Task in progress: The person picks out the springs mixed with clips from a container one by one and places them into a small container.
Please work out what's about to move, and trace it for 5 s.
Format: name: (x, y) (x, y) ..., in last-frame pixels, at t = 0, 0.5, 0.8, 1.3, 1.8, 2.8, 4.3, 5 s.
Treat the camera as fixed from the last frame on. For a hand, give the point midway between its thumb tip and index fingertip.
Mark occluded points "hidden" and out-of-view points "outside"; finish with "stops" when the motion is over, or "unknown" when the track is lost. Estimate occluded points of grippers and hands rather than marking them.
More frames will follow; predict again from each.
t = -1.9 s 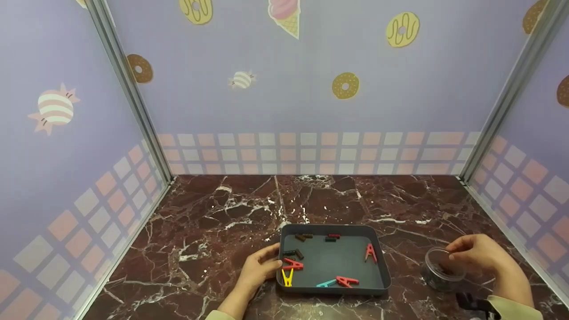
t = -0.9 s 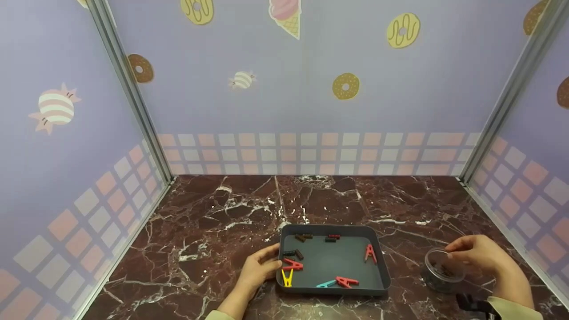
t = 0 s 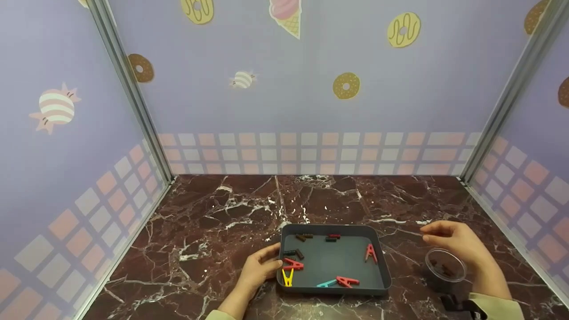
dark green spring: (331, 240) (331, 240) (331, 240) (331, 240) (331, 240) (332, 248) (365, 243) (390, 240)
right hand: (417, 230) (390, 226) (373, 227) (347, 228) (331, 233) (330, 245) (361, 240) (386, 237)

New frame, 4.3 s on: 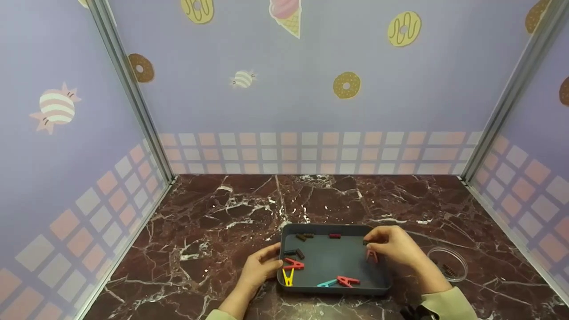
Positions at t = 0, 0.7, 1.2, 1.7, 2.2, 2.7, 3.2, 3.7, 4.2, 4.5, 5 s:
dark green spring: (365, 243) (390, 239) (416, 239) (439, 248) (448, 255) (448, 257) hidden hidden hidden hidden hidden
right hand: (362, 240) (386, 237) (411, 236) (435, 245) (446, 251) (446, 252) (446, 251) (434, 241) (409, 227) (390, 226) (355, 225)

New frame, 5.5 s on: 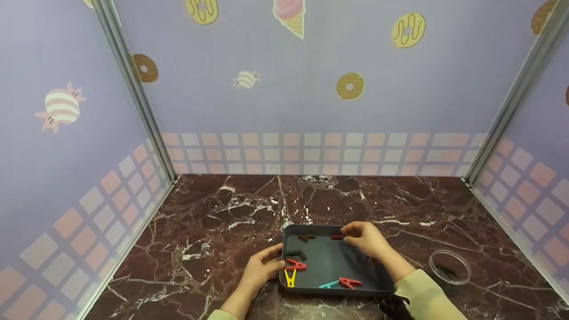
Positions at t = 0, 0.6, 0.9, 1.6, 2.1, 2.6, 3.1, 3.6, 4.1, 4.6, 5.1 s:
red spring: (337, 237) (337, 237) (338, 239) (338, 240) (338, 243) (338, 247) (349, 244) (360, 245) (379, 244) (415, 241) (446, 251)
right hand: (340, 232) (335, 237) (336, 238) (338, 242) (336, 240) (338, 242) (346, 243) (356, 244) (374, 241) (409, 239) (440, 251)

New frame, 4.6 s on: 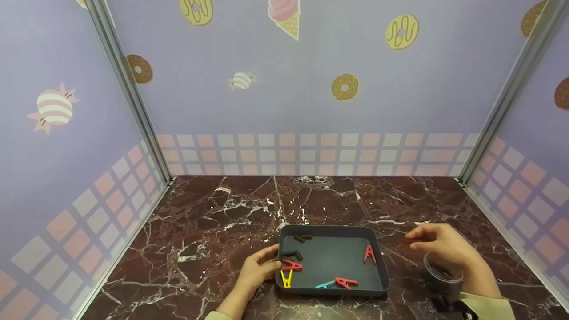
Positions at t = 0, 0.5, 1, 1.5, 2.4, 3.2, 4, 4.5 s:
red spring: (410, 240) (440, 250) (446, 258) (446, 262) (441, 269) stops
right hand: (404, 238) (434, 250) (443, 257) (443, 256) (420, 240) (370, 236) (314, 243) (298, 244)

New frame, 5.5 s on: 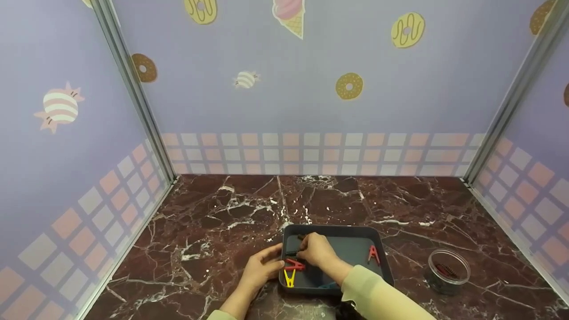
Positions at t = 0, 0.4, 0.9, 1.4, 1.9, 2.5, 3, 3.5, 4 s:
dark brown spring: (300, 252) (301, 251) (310, 246) (341, 246) (384, 237) (428, 237) (442, 252) (442, 256) (442, 257)
right hand: (296, 249) (297, 250) (307, 243) (336, 243) (379, 234) (422, 234) (438, 248) (438, 253) (437, 254)

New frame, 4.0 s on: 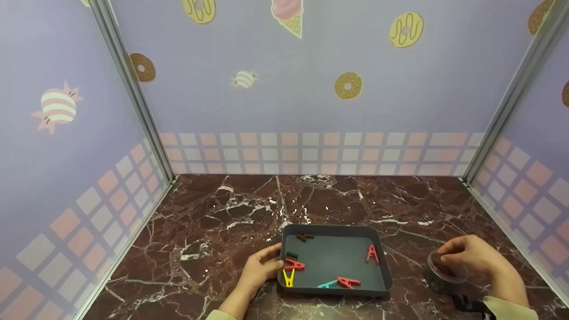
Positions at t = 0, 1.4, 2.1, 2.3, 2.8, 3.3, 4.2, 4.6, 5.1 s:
right hand: (436, 253) (417, 240) (398, 234) (388, 232) (357, 229) (334, 225) (309, 232) (308, 235) (314, 243)

